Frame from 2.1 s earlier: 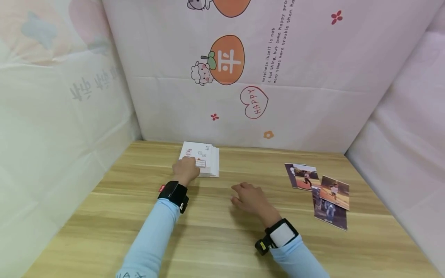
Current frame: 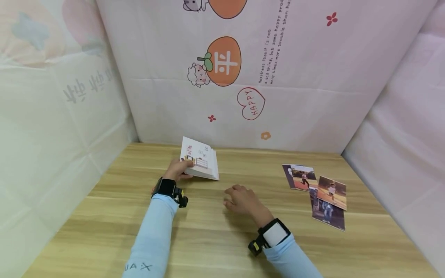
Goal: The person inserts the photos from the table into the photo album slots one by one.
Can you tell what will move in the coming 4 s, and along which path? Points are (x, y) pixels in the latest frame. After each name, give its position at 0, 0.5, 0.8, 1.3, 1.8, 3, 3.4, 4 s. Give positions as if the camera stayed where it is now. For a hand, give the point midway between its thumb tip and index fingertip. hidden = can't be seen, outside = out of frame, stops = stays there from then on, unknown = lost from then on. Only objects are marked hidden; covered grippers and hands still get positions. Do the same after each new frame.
white photo album with illustrated cover: (200, 158) (205, 157) (217, 156) (224, 177) (235, 201) (236, 211) stops
left hand: (196, 164) (201, 161) (210, 162) (217, 184) (227, 205) (225, 219) (226, 211) (236, 236)
right hand: (229, 197) (231, 196) (238, 193) (261, 207) (276, 218) (274, 223) (273, 224) (270, 235)

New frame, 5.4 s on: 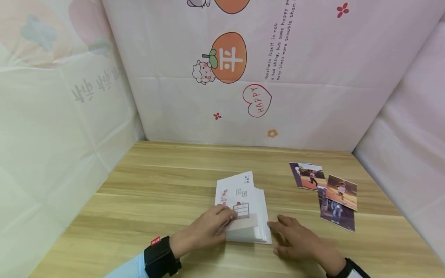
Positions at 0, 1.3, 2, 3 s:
white photo album with illustrated cover: (241, 210) (233, 208) (228, 209) (228, 210)
left hand: (235, 223) (196, 197) (182, 213) (187, 220)

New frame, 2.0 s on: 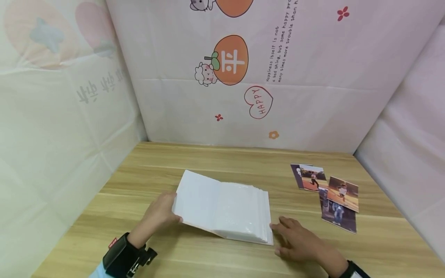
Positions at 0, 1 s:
left hand: (184, 213) (188, 220)

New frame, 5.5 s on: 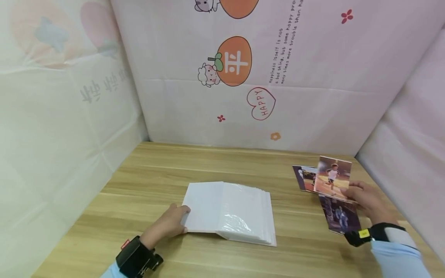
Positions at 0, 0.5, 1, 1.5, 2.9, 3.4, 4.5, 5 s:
photo of running child in white shirt: (332, 178) (302, 170) (286, 171) (267, 167) (252, 165) (249, 167) (246, 170) (245, 172)
right hand: (346, 186) (316, 180) (300, 179) (281, 176) (263, 175) stops

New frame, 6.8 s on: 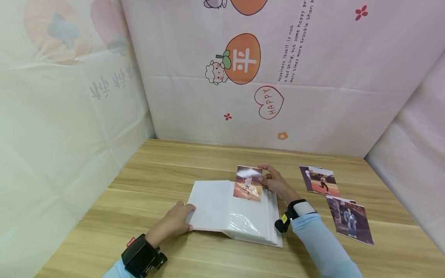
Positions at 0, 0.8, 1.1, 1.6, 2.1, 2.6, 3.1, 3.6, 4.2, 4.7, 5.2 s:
photo of running child in white shirt: (248, 184) (248, 192) (248, 193) (246, 199) (244, 202) stops
right hand: (264, 172) (262, 178) (262, 181) (261, 184) (257, 187) (257, 189) (257, 189) (264, 188) (275, 202) (277, 212) (278, 212)

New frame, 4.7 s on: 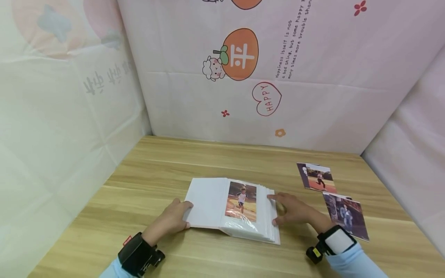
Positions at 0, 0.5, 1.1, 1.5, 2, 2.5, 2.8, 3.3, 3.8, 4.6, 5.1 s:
left hand: (195, 217) (195, 217) (197, 215) (229, 218) (240, 230) (235, 228) (234, 226) (233, 215) (223, 196) (209, 194) (196, 203)

